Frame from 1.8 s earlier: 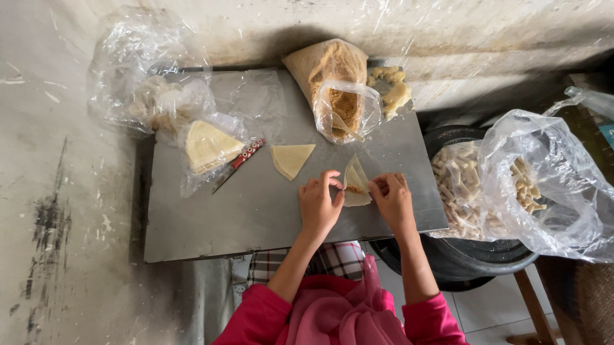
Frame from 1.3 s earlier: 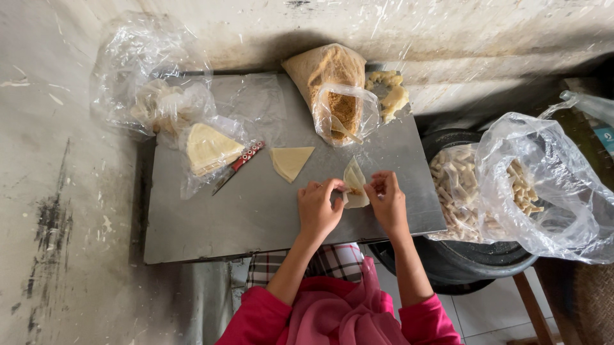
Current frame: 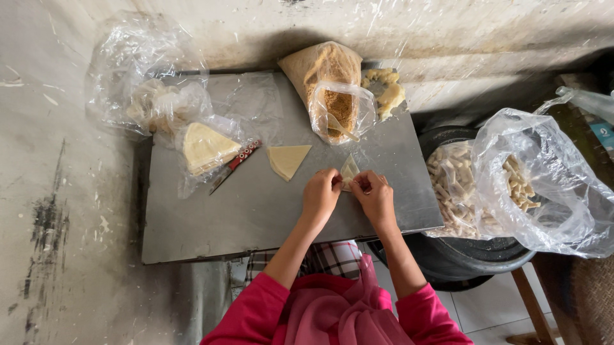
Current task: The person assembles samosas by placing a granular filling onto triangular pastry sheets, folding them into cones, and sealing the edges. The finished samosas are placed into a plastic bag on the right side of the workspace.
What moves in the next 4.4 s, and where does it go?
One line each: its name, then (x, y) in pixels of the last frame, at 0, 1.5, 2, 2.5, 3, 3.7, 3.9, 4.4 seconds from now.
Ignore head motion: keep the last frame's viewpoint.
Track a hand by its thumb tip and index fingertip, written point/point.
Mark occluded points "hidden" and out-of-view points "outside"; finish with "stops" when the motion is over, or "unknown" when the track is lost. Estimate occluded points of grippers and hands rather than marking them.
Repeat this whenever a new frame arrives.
filled pastry roll: (349, 175) (351, 169) (346, 172) (346, 157) (348, 150) (584, 188) hidden hidden
small stack of triangular pastry sheets: (287, 159) (287, 159) (287, 159) (289, 159) (293, 161) (340, 171) (340, 169) (341, 157)
left hand: (342, 183)/(338, 180) (340, 182)/(340, 179) (340, 174)/(337, 164) (293, 135)/(288, 127) (295, 157)/(285, 147) (338, 162)/(339, 161) (337, 156)/(340, 155) (339, 171)/(343, 150)
right hand: (351, 182)/(357, 180) (353, 185)/(355, 178) (356, 180)/(351, 172) (365, 162)/(354, 141) (361, 160)/(354, 142) (588, 201)/(592, 203) (479, 176)/(491, 169) (343, 173)/(346, 164)

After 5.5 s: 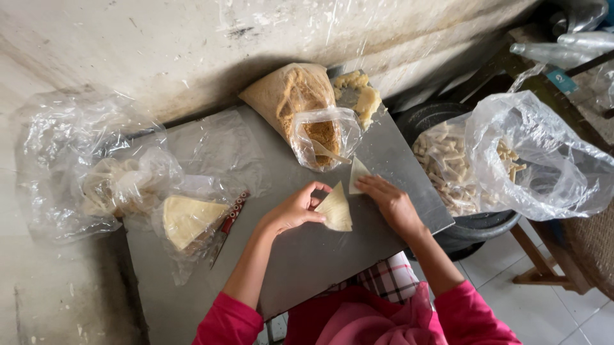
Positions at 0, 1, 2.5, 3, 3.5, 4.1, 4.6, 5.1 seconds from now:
small stack of triangular pastry sheets: (336, 210) (334, 214) stops
single triangular pastry sheet: hidden (351, 204) (365, 207) (365, 207) hidden hidden hidden hidden
single triangular pastry sheet: hidden hidden hidden (371, 189) (365, 205) (365, 204) hidden hidden
right hand: (370, 191)/(357, 181) (360, 204)/(355, 200) (324, 236)/(332, 219) (388, 188)/(386, 176) (380, 228)/(363, 217) (365, 232)/(370, 216) (327, 229)/(326, 220) (335, 220)/(334, 219)

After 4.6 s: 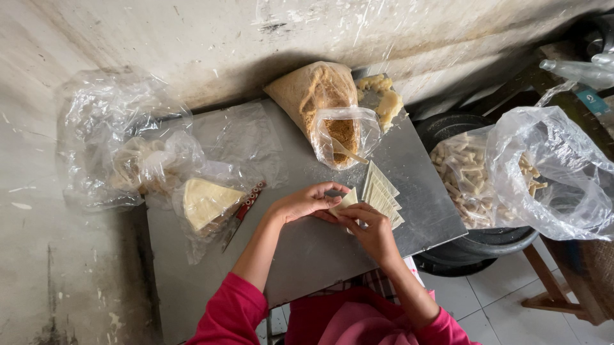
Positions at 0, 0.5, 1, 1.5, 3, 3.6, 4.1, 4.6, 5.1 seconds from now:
small stack of triangular pastry sheets: (345, 205) (347, 210) (345, 213) (345, 212) (344, 202) (345, 200) (345, 196) (343, 196) (336, 187)
single triangular pastry sheet: hidden (345, 215) (356, 209) (377, 197) (388, 200) (389, 231) (394, 234) (400, 235) (401, 239)
left hand: (339, 200)/(349, 193) (339, 215)/(351, 194) (338, 218)/(352, 194) (335, 209)/(347, 180) (337, 194)/(341, 176) (335, 191)/(339, 171) (335, 189)/(337, 168) (331, 189)/(332, 166) (319, 181)/(321, 162)
right hand: (342, 220)/(341, 211) (349, 213)/(349, 211) (360, 207)/(356, 206) (410, 187)/(407, 182) (383, 208)/(384, 204) (398, 217)/(395, 212) (401, 223)/(405, 211) (405, 224)/(417, 206) (395, 253)/(397, 239)

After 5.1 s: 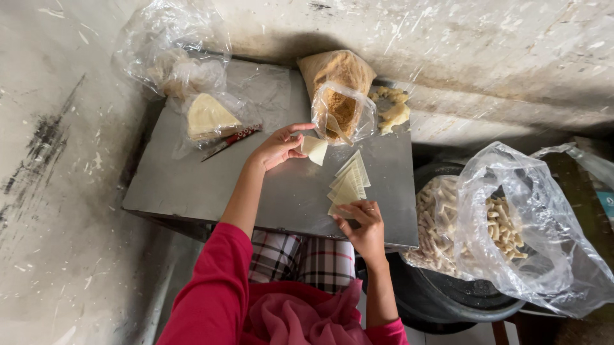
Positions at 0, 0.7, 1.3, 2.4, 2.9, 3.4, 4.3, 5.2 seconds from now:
small stack of triangular pastry sheets: (315, 149) (316, 217) (291, 241) (321, 236) (342, 225) (344, 221) (339, 228) (339, 228)
single triangular pastry sheet: hidden hidden (350, 189) (345, 206) hidden hidden hidden hidden
left hand: (302, 135)/(312, 125) (313, 224)/(315, 195) (287, 246)/(298, 220) (315, 228)/(321, 205) (331, 224)/(335, 198) (331, 226)/(337, 201) (311, 103)/(307, 102) (316, 104)/(313, 104)
right hand: (336, 218)/(342, 206) (311, 230)/(315, 222) (358, 199)/(347, 194) (332, 231)/(335, 215) (346, 222)/(360, 204) (346, 222)/(361, 206) (418, 142)/(424, 133) (404, 143)/(395, 122)

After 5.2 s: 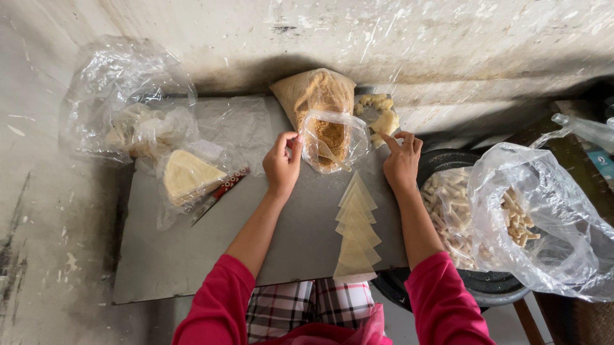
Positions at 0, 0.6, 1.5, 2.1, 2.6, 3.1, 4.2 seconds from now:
left hand: (301, 137)/(296, 137) (311, 143)/(307, 142) (358, 212)/(351, 174) (363, 252)/(334, 206) stops
right hand: (397, 153)/(383, 133) (402, 149)/(388, 141) (373, 243)/(357, 234) (373, 253)/(355, 235) (380, 239)/(349, 235) (386, 220)/(348, 226) (386, 190)/(349, 188)

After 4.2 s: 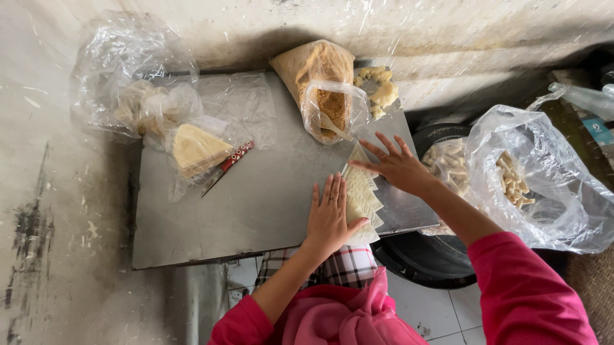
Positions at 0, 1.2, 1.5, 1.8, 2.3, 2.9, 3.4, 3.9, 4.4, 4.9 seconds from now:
left hand: (368, 220)/(340, 179) (357, 211)/(349, 175) (357, 211)/(347, 176) (359, 214)/(344, 176) (348, 214)/(344, 177) (341, 201)/(338, 186) (344, 197)/(338, 190) stops
right hand: (387, 163)/(351, 162) (388, 161)/(361, 145) (376, 203)/(359, 183) (376, 205)/(359, 185) (376, 204)/(360, 185) (374, 200)/(360, 186) (379, 195)/(365, 187) (404, 130)/(396, 116) (394, 136)/(378, 116) (392, 157)/(373, 150)

